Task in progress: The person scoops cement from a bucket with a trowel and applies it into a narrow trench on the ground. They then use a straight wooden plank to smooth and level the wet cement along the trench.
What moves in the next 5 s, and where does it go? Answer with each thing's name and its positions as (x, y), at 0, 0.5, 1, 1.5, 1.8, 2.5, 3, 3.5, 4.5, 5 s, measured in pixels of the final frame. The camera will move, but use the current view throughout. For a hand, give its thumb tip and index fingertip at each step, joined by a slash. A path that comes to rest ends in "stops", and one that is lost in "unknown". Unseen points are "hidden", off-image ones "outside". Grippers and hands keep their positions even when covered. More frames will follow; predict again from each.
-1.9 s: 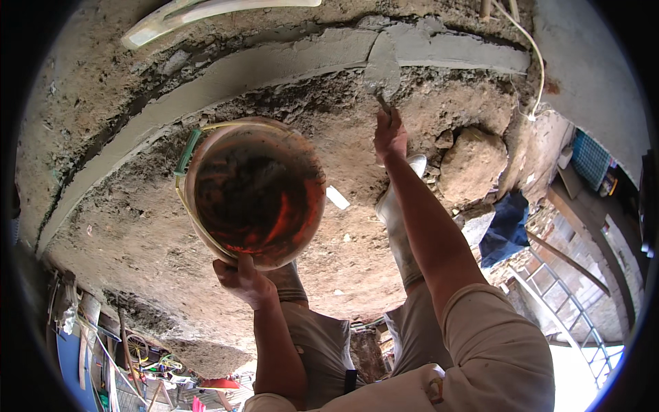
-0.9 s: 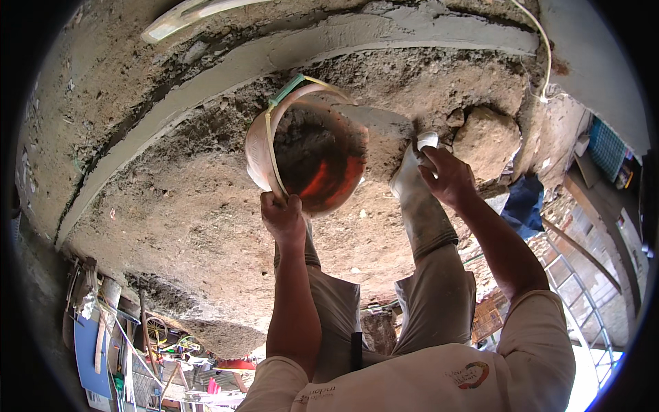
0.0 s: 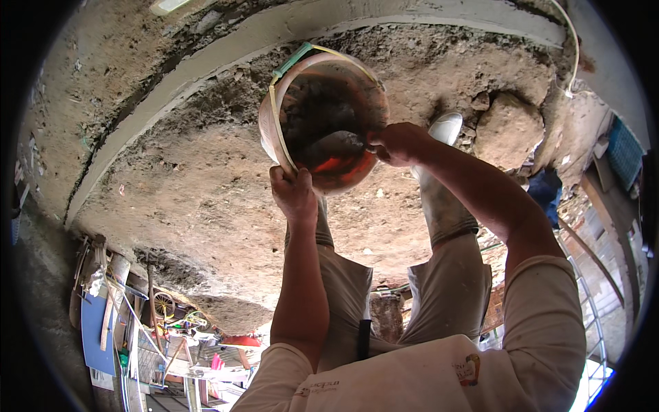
pointed metal trowel: (342, 147) (373, 138) (481, 23) (432, 34) (436, 33) (464, 30) (409, 26) (407, 31) (451, 33) (448, 33)
right hand: (383, 153)/(376, 147) (425, 158)/(419, 144) (506, 67)/(506, 53) (435, 72)/(440, 71) (439, 73)/(445, 72) (470, 70)/(473, 73) (420, 61)/(426, 60) (419, 65)/(424, 66) (461, 63)/(467, 64) (462, 63)/(467, 64)

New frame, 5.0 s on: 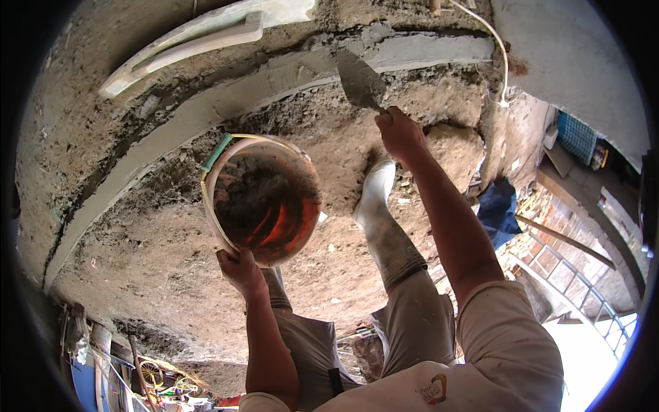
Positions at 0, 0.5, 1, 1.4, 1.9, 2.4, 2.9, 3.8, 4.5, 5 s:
orange plastic bucket with green grip: (263, 201) (262, 200) (263, 200) (263, 200) (261, 202) (262, 201) (259, 204) (165, 338) (275, 403) (342, 361)
pointed metal trowel: (364, 88) (355, 85) (342, 79) (325, 86) (314, 85) (397, 72) (372, 73) (435, 192) hidden hidden
left hand: (240, 239)/(238, 254) (241, 240)/(238, 255) (240, 238)/(239, 255) (241, 239)/(238, 255) (242, 242)/(238, 254) (241, 241)/(238, 254) (240, 240)/(237, 255) (182, 361)/(184, 363) (286, 405)/(285, 401) (352, 370)/(351, 365)
right hand: (380, 116)/(388, 114) (377, 114)/(383, 114) (361, 115)/(370, 114) (348, 120)/(357, 113) (328, 119)/(335, 119) (391, 99)/(396, 103) (375, 105)/(381, 107) (465, 233)/(469, 226) (512, 32)/outside (380, 14)/outside

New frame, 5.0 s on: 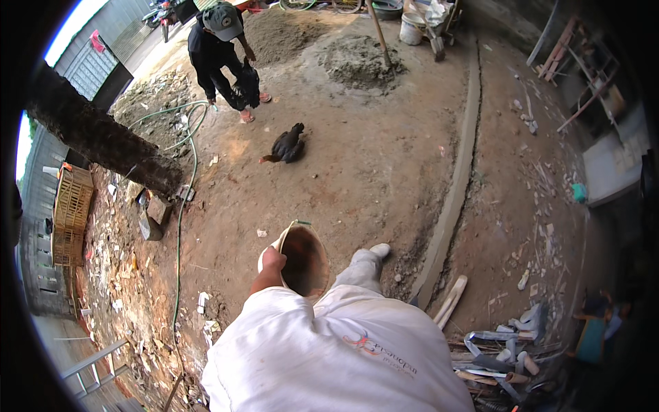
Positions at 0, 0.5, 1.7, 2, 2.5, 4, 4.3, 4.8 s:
orange plastic bucket with green grip: (299, 263) (319, 240) (326, 243) (327, 233) (331, 230) (340, 225) (363, 212) (428, 199)
pointed metal trowel: hidden hidden hidden hidden hidden hidden (441, 333) (446, 272)
left hand: (281, 258)/(276, 253) (300, 242)/(294, 236) (307, 243)/(302, 236) (310, 233)/(306, 226) (312, 231)/(308, 223) (324, 219)/(321, 213) (341, 197)/(338, 192) (412, 178)/(409, 172)
right hand: (436, 360)/(441, 358) (442, 358)/(446, 357) (442, 327)/(445, 326) (443, 322)/(447, 321) (444, 320)/(447, 319) (430, 354)/(434, 352) (424, 355)/(432, 352) (434, 309)/(444, 302)

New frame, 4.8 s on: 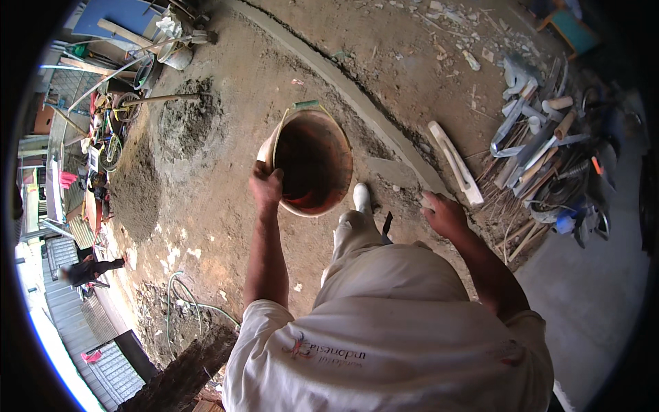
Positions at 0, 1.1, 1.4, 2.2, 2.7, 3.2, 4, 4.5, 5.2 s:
orange plastic bucket with green grip: (308, 163) (408, 167) (409, 188) (405, 244) (400, 240) (399, 239) (394, 237) (392, 236) (398, 240)
pointed metal trowel: (397, 175) (373, 199) (402, 233) (441, 265) (468, 260) (465, 260) (465, 256) (469, 262) (461, 248)
left hand: (277, 173)/(271, 173) (389, 150)/(381, 146) (395, 180)/(390, 176) (397, 232)/(395, 229) (397, 225)/(393, 221) (399, 221)/(392, 220) (398, 220)/(389, 218) (394, 218)/(387, 216) (397, 222)/(391, 220)
right hand: (426, 211)/(427, 193) (411, 229)/(410, 217) (427, 267)/(429, 258) (445, 281)/(446, 280) (461, 277)/(467, 274) (457, 268)/(456, 270) (458, 260)/(456, 263) (461, 265)/(458, 268) (454, 258)/(453, 260)

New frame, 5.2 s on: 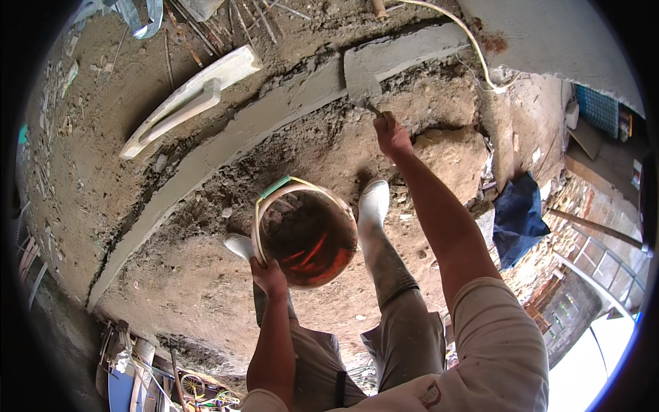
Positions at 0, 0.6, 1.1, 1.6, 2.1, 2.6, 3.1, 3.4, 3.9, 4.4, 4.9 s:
orange plastic bucket with green grip: (306, 234) (301, 236) (214, 257) (199, 300) (208, 310) stops
pointed metal trowel: (362, 87) (348, 228) (260, 229) (179, 298) stops
long wooden float with handle: (187, 101) (187, 101) (187, 101) (187, 101) (182, 107) (210, 127) (246, 122) (221, 143) (181, 179) (237, 128) (184, 174)
left hand: (267, 253)/(263, 259) (283, 259)/(268, 240) (213, 291)/(207, 283) (221, 320)/(218, 320) (244, 325)/(247, 335) (275, 245)/(260, 231) (308, 242)/(299, 229) (289, 248)/(281, 235) (278, 250)/(270, 236) (281, 255)/(277, 240) (242, 263)/(239, 247)
right hand: (374, 122)/(380, 118) (375, 255)/(370, 238) (273, 257)/(253, 241) (215, 130)/(201, 105) (210, 97)/(198, 81) (247, 107)/(240, 85) (283, 110)/(279, 91) (250, 133)/(246, 113) (193, 177)/(184, 158) (268, 123)/(264, 103) (202, 170)/(195, 149)

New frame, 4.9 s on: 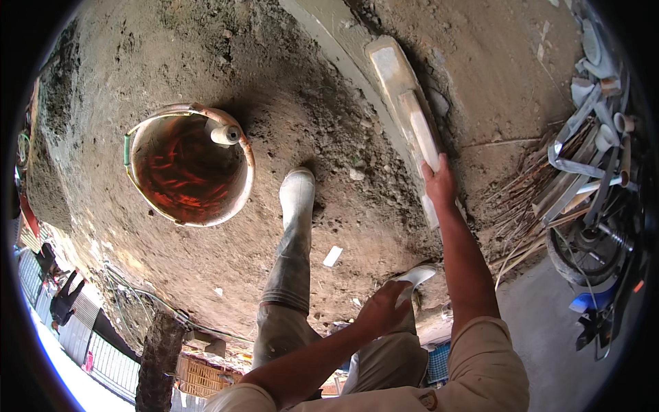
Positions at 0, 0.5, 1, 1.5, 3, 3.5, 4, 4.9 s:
long wooden float with handle: (414, 124) (409, 114) (401, 91) (376, 63) (446, 205) (371, 121) (437, 248) (330, 78)
left hand: (409, 302)/(409, 284) (413, 299)/(411, 280) (413, 297)/(411, 279) (417, 295)/(414, 275) (409, 307)/(409, 291) (398, 322)/(397, 305) (370, 337)/(375, 322) (389, 341)/(394, 323)
right hand: (424, 162)/(441, 153) (423, 156)/(441, 143) (416, 127)/(435, 116) (394, 99)/(412, 83) (443, 237)/(457, 227) (361, 148)/(381, 141) (415, 255)/(421, 260) (326, 123)/(350, 109)

